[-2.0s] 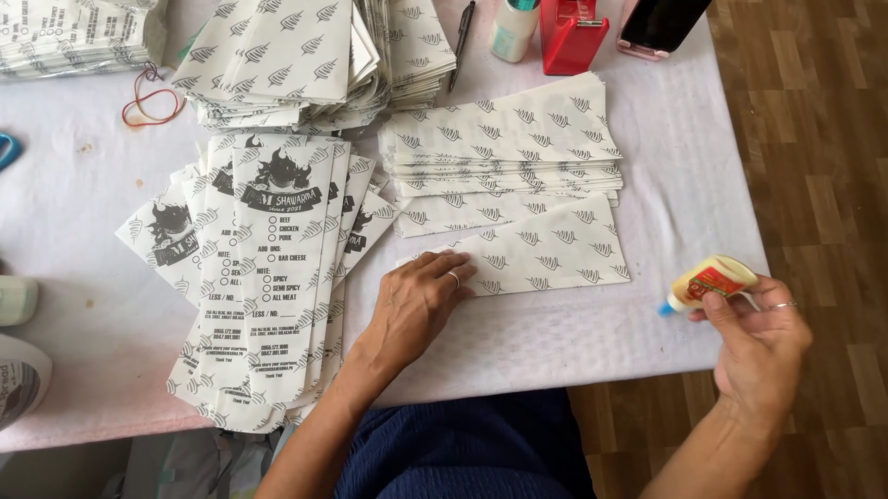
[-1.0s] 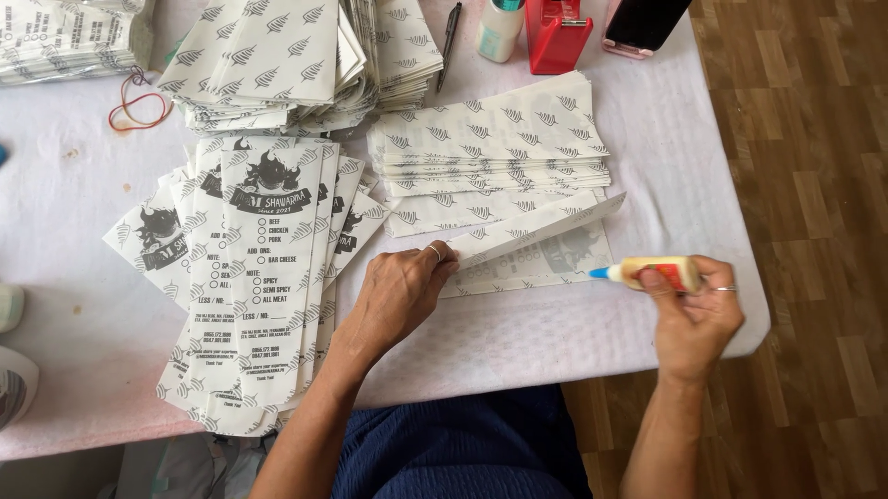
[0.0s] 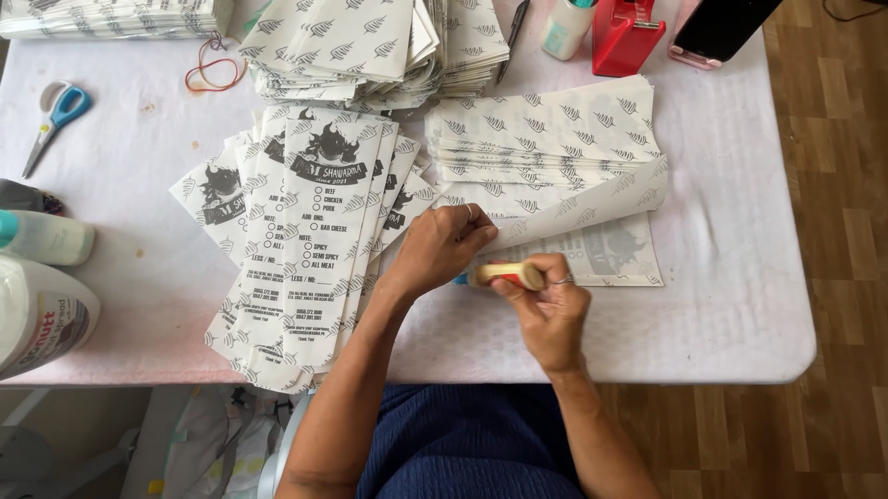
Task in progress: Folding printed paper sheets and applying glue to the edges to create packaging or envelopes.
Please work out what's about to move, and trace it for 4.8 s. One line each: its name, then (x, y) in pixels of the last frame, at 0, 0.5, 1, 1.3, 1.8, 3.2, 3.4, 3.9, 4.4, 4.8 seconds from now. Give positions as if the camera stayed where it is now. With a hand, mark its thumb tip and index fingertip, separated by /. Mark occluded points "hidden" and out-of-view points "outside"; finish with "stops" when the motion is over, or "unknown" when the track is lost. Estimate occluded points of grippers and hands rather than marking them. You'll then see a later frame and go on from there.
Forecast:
glue bottle with blue tip: (502, 276) (717, 297) (727, 297) (727, 297) (727, 297) (727, 297) (727, 297) (727, 297) (726, 302) (648, 309)
printed paper wrapper sleeve: (555, 238) (559, 249) (547, 249) (550, 249) (548, 248) (550, 274) (546, 338) (320, 230) stops
printed paper wrapper sleeve: (534, 197) (534, 197) (534, 197) (534, 197) (534, 197) (534, 197) (534, 197) (542, 268) (547, 269) (555, 263)
left hand: (490, 232)/(485, 237) (498, 283)/(502, 280) (497, 285)/(501, 282) (497, 288)/(503, 279) (494, 292)/(493, 287) (553, 404)/(556, 289) (498, 381)/(542, 347) (290, 243)/(273, 203) (511, 299)/(507, 284) (505, 273)/(493, 281)
right hand: (502, 278)/(529, 279) (714, 276)/(773, 250) (613, 284)/(607, 280) (613, 283)/(609, 277) (600, 276)/(600, 267) (603, 183)/(616, 146) (597, 181)/(577, 128) (620, 297)/(570, 263) (712, 302)/(730, 298) (633, 318)/(659, 301)

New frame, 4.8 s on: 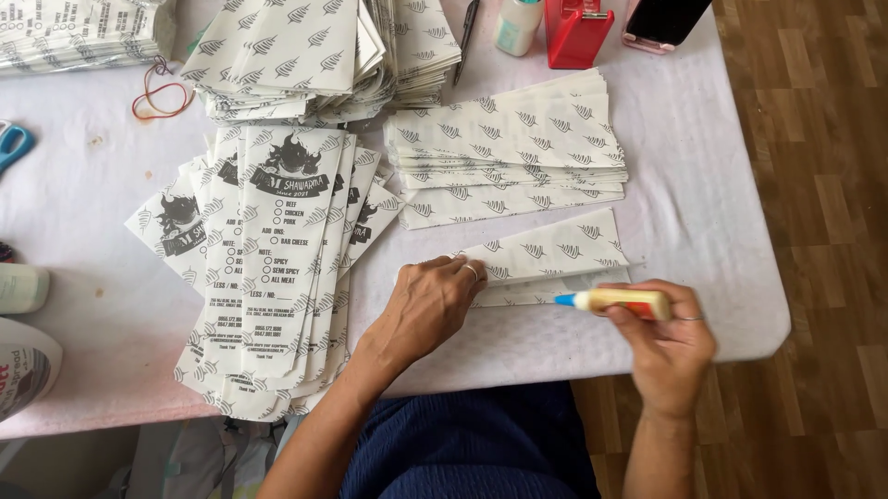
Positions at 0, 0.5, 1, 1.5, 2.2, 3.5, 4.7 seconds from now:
glue bottle with blue tip: (622, 301) (680, 302) (617, 297) (463, 298) (731, 294) (713, 280) (744, 304)
printed paper wrapper sleeve: (527, 262) (534, 264) (535, 266) (528, 253) (527, 268) (528, 363) (292, 266)
printed paper wrapper sleeve: (508, 204) (508, 204) (508, 204) (508, 204) (508, 204) (508, 204) (537, 293)
left hand: (480, 276)/(468, 286) (473, 271)/(469, 273) (472, 267)/(466, 268) (464, 250)/(463, 252) (485, 326)/(502, 291) (504, 387)/(509, 354) (484, 336)/(483, 316)
right hand: (611, 310)/(634, 291) (674, 299)/(704, 294) (603, 296)/(634, 287) (462, 299)/(477, 285) (739, 270)/(758, 265) (560, 174)/(527, 122) (736, 299)/(748, 296)

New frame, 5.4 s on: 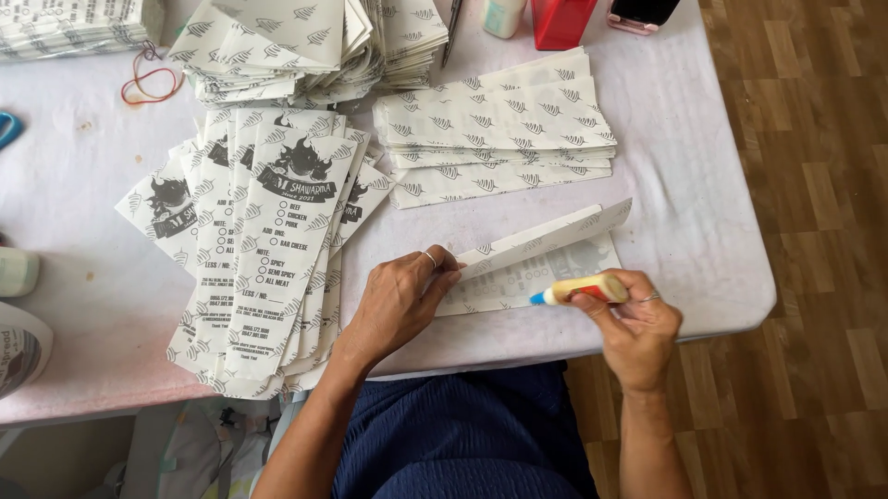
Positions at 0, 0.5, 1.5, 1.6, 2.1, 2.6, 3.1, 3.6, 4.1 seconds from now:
glue bottle with blue tip: (584, 290) (678, 287) (491, 300) (590, 285) (687, 286) (683, 258) stops
left hand: (454, 274)/(450, 275) (454, 274)/(448, 276) (453, 268)/(449, 264) (458, 276)/(455, 275) (466, 300)/(459, 300) (445, 315)/(453, 305) (449, 315)/(456, 307) (437, 316)/(455, 303) (480, 317)/(477, 321)
right hand: (576, 296)/(595, 284) (675, 286)/(700, 287) (497, 307)/(513, 291) (598, 290)/(620, 276) (691, 281)/(707, 277) (620, 283)/(612, 278) (590, 293)/(588, 291) (597, 296)/(576, 288) (529, 289)/(562, 293)

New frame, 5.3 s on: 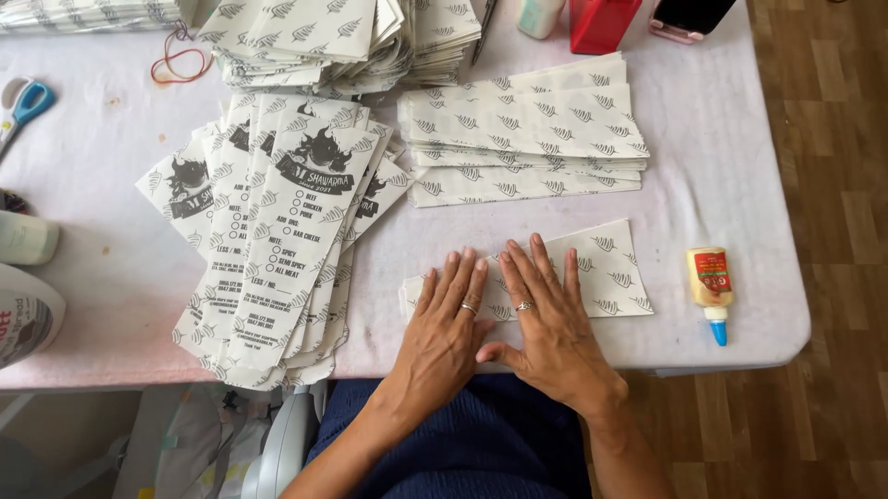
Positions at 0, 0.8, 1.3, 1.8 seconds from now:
printed paper wrapper sleeve: (534, 280) (494, 317) (218, 179) (143, 230)
printed paper wrapper sleeve: (524, 186) (524, 186) (519, 178) (509, 240)
left hand: (487, 317)/(482, 266) (433, 359)/(437, 345) (239, 263)/(213, 238) unknown
right hand: (475, 359)/(499, 256) (610, 233)/(627, 198) (559, 165)/(533, 125) (549, 269)/(515, 256)

